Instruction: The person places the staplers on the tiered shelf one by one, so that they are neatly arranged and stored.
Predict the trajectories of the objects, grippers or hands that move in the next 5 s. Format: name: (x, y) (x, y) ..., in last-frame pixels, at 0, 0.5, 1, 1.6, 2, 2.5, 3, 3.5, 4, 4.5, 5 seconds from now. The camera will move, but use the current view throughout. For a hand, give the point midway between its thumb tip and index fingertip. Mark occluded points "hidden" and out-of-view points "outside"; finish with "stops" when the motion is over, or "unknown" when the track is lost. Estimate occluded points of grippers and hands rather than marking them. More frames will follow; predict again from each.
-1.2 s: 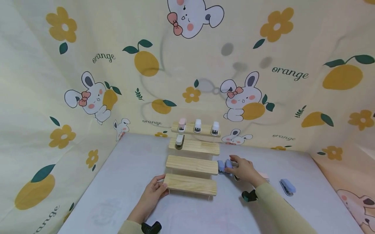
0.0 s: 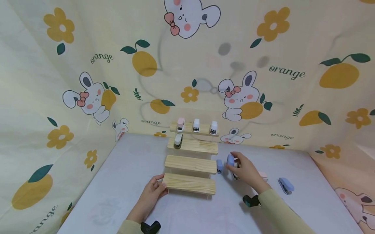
small blue stapler: (230, 161) (231, 157) (227, 152) (212, 148) (203, 142) (198, 142) (196, 143) stops
right hand: (231, 159) (231, 155) (229, 152) (213, 148) (205, 143) (201, 145) (200, 146) (199, 146) (199, 146) (208, 147) (224, 151)

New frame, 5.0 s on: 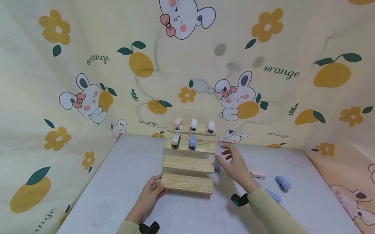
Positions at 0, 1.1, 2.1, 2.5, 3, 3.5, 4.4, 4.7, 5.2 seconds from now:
small pink stapler: (258, 174) (258, 174) (258, 174) (258, 174) (256, 172) (253, 171) (254, 164) (250, 160) (245, 158)
right hand: (221, 151) (235, 164) (249, 168) (253, 168) (259, 170) (256, 169) (255, 162) (253, 158) (248, 155)

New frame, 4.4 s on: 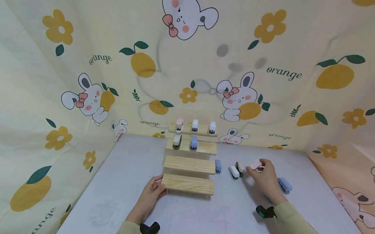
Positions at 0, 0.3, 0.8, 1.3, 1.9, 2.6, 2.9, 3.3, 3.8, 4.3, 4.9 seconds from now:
small pink stapler: (256, 165) (252, 161) (248, 158) (241, 156) (231, 151) (220, 148) (215, 146) (214, 144) stops
right hand: (257, 164) (254, 159) (250, 156) (242, 154) (232, 150) (220, 148) (217, 146) (216, 143) (215, 145) stops

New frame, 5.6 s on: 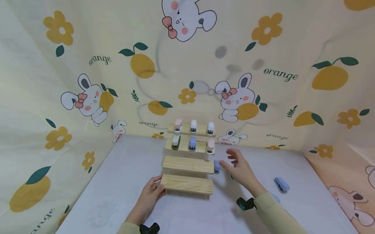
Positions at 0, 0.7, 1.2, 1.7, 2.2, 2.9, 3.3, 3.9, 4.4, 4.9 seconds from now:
small cream and green stapler: hidden (239, 168) (239, 168) (239, 167) (239, 168) (238, 168) (241, 168) (236, 166) (227, 164) (224, 166)
right hand: (226, 156) (234, 166) (239, 164) (239, 163) (240, 165) (241, 165) (245, 163) (239, 162) (229, 162) (225, 164)

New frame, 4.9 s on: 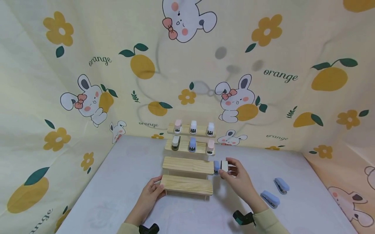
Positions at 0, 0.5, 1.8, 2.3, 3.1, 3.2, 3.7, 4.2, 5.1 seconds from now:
small cream and green stapler: (224, 166) (220, 167) (203, 163) (187, 163) (173, 160) stops
right hand: (225, 165) (221, 166) (205, 162) (188, 162) (175, 159) (176, 160) (186, 163) (200, 166) (232, 161)

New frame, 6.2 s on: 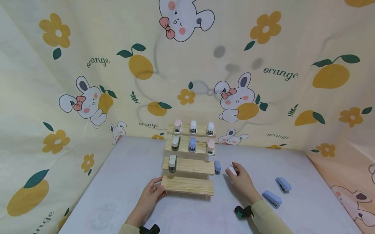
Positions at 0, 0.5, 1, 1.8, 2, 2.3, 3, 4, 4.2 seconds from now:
small white stapler: (231, 171) (230, 171) (229, 173) (228, 172) (227, 170) (222, 169) (205, 169) (197, 163) (197, 163)
right hand: (233, 166) (231, 166) (230, 171) (229, 169) (228, 167) (224, 167) (206, 167) (198, 164) (198, 164)

